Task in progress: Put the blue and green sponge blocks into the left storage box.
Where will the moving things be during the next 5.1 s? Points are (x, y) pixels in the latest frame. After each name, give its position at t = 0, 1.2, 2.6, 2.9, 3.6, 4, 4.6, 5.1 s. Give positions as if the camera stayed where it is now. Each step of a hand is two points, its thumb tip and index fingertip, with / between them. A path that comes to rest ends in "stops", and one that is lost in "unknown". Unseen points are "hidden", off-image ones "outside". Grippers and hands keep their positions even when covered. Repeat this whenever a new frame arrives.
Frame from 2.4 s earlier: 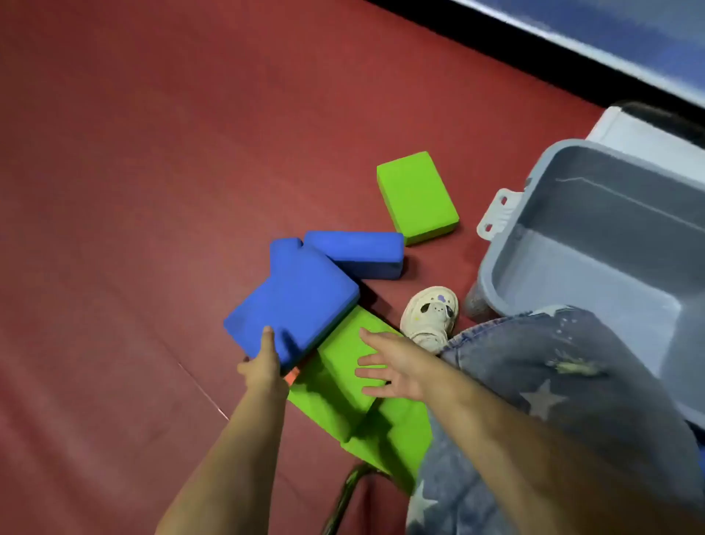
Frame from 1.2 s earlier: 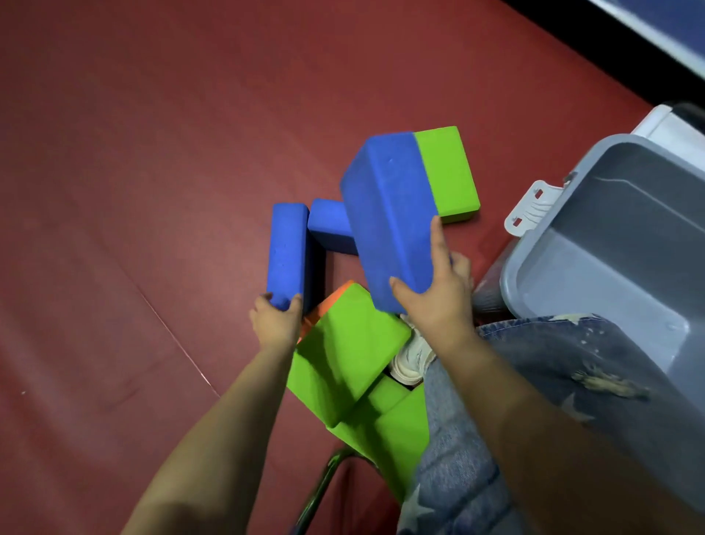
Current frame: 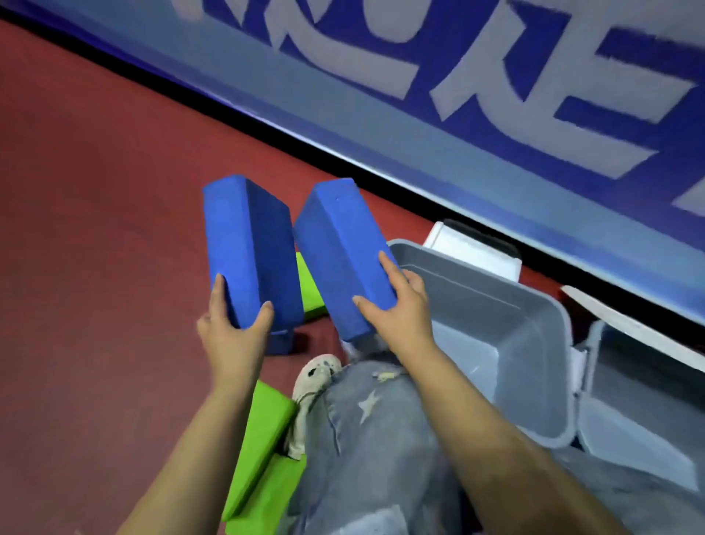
blue sponge block: (344, 254) (473, 329) stops
blue sponge block: (251, 254) (404, 342) stops
green sponge block: (268, 499) (352, 497) (329, 499) (327, 501) (378, 494) (390, 453) (479, 331) (439, 324)
orange sponge block: hidden (429, 449) (404, 456) (398, 454) (450, 454) (489, 454) (556, 314) (493, 366)
left hand: (267, 304)/(218, 276) (409, 432)/(402, 427) (397, 432)/(390, 415) (397, 429)/(381, 410) (440, 449)/(438, 438) (465, 446)/(475, 430) (563, 312)/(546, 277) (461, 318)/(458, 285)
right hand: (356, 299)/(380, 253) (445, 466)/(444, 467) (440, 478)/(441, 465) (435, 461)/(435, 461) unknown

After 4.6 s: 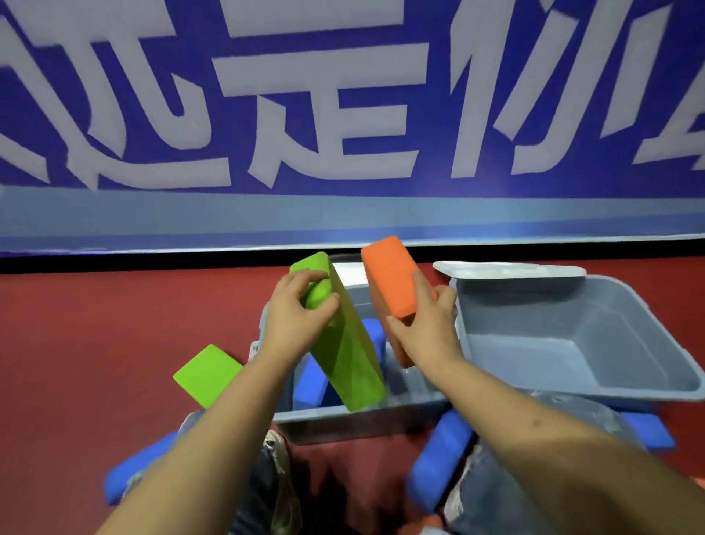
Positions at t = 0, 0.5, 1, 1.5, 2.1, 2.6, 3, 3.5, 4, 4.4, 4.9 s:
blue sponge block: (138, 466) (138, 466) (138, 466) (170, 475) (199, 458) (214, 370) (246, 358) (248, 356) (234, 343) (201, 303) (361, 245)
green sponge block: (209, 375) (209, 375) (209, 375) (209, 375) (209, 375) (209, 375) (207, 377) (205, 379) (195, 378) (157, 358) (254, 278)
green sponge block: (344, 336) (333, 346) (302, 358) stops
orange sponge block: (393, 292) (390, 356) stops
left hand: (339, 296)/(330, 277) (318, 335)/(309, 310) (229, 352)/(223, 340) (183, 430)/(161, 431) (174, 436)/(158, 417) (140, 388)/(120, 369) unknown
right hand: (391, 316)/(417, 267) (354, 341)/(364, 315) (261, 367)/(271, 341) (184, 415)/(192, 409) (202, 424)/(231, 390) (182, 369)/(197, 329) (205, 359)/(225, 330) (204, 361)/(228, 331) (194, 351)/(218, 315) (174, 313)/(195, 265) (347, 255)/(366, 206)

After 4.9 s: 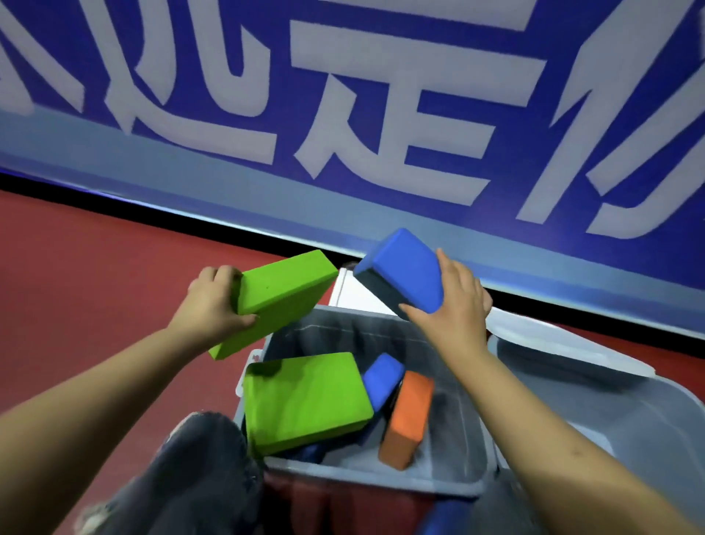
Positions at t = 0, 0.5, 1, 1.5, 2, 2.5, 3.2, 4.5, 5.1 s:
blue sponge block: (402, 274) (423, 346) (411, 410) (411, 387) stops
green sponge block: (278, 298) (340, 331) (356, 366) stops
green sponge block: outside outside outside outside outside outside (117, 519) (171, 439) (367, 276)
orange sponge block: outside outside outside outside outside outside outside (72, 505) (276, 303)
left hand: (254, 323)/(238, 279) (329, 334)/(329, 297) (338, 339)/(331, 328) (111, 432)/(112, 417) outside outside outside (59, 517)/outside (270, 354)/(241, 263)
right hand: (401, 302)/(441, 247) (428, 374)/(452, 327) (385, 376)/(401, 341) (104, 465)/(132, 412) outside outside outside/(131, 489) (136, 514)/(165, 435) (383, 369)/(403, 304)

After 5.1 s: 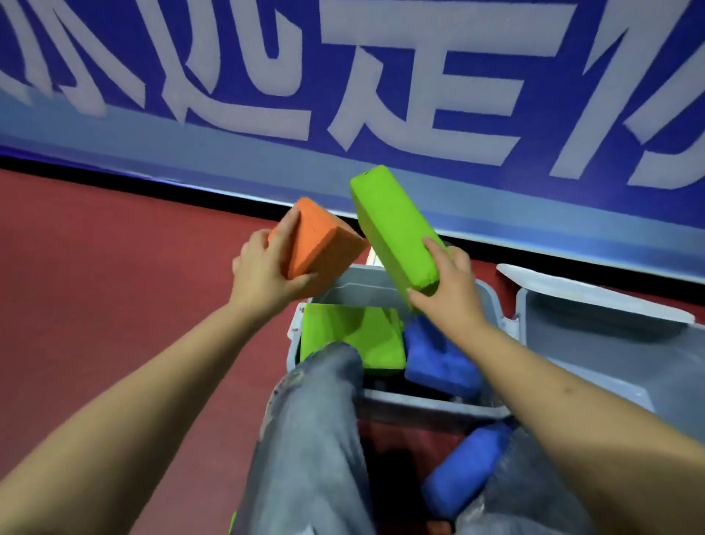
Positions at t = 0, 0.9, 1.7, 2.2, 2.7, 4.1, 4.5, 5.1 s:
green sponge block: (397, 228) (459, 323) stops
green sponge block: outside outside outside outside (242, 519) (417, 327) (413, 320) (408, 310)
orange sponge block: (319, 246) (358, 319) (351, 299) stops
blue sponge block: (466, 469) (466, 469) hidden hidden hidden (471, 463) (453, 469) (428, 477)
left hand: (318, 275)/(292, 205) (347, 317)/(350, 296) (216, 520)/(198, 509) outside (224, 514)/(205, 512) (409, 350)/(426, 327) unknown
right hand: (409, 293)/(426, 240) (391, 349)/(389, 314) (167, 438)/(177, 405) (216, 477)/(231, 454) (217, 461)/(233, 438) (436, 462)/(458, 457) unknown

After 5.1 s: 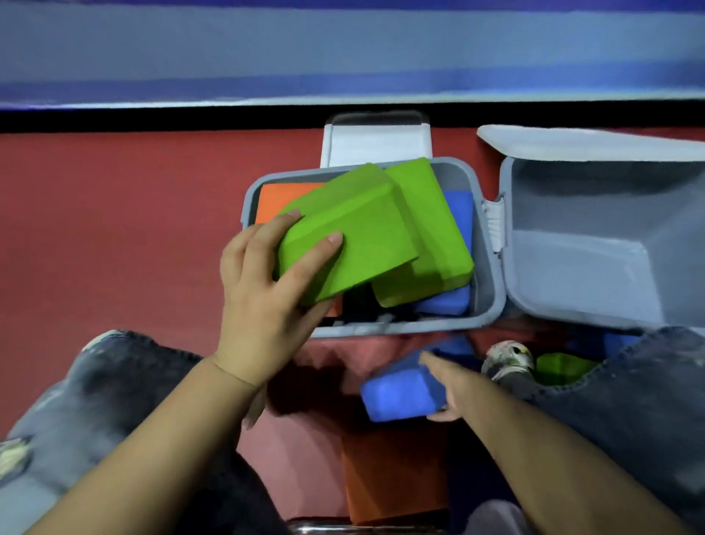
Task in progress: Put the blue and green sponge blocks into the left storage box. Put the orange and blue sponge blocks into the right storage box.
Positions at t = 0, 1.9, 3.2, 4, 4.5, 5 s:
green sponge block: (347, 234) (266, 232) (265, 254) stops
orange sponge block: (394, 472) (394, 472) (399, 470) (393, 418) (389, 380) (416, 374)
blue sponge block: (416, 383) (406, 209) (387, 232) stops
blue sponge block: (474, 469) (474, 469) (474, 469) (459, 456) (450, 448) (490, 442)
left hand: (332, 278)/(326, 230) (234, 254)/(171, 246) unknown
right hand: (415, 356)/(421, 376) (412, 258)/(450, 234) (433, 426)/(436, 415) unknown

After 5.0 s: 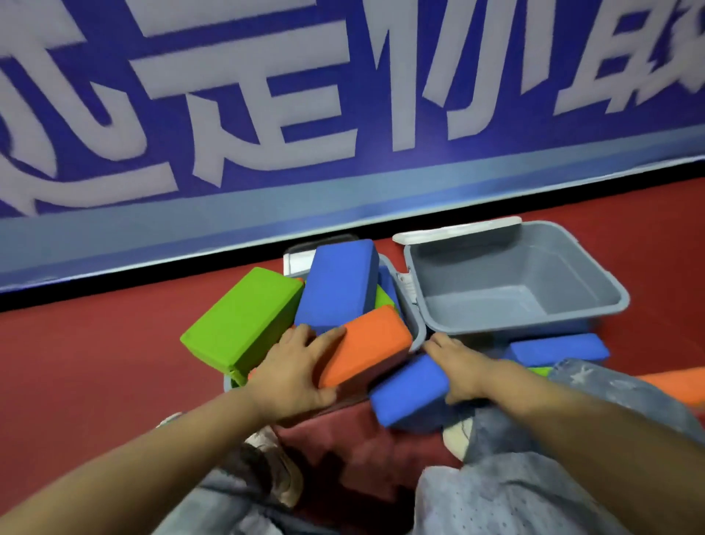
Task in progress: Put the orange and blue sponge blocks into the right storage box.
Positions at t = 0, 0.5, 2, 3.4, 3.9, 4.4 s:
orange sponge block: (355, 353) (424, 218) (447, 311) stops
blue sponge block: (416, 395) (511, 273) (525, 282) stops
green sponge block: (540, 372) (540, 372) (553, 391) (550, 394) (553, 387) (553, 313)
blue sponge block: hidden hidden (648, 455) hidden hidden (690, 374)
left hand: (339, 390)/(341, 324) (438, 257)/(404, 176) (533, 361)/(530, 360) (555, 384)/(550, 358) (561, 376)/(555, 349) (562, 311)/(530, 282)
right hand: (449, 396)/(427, 355) (536, 303)/(541, 235) (518, 412)/(519, 424) unknown

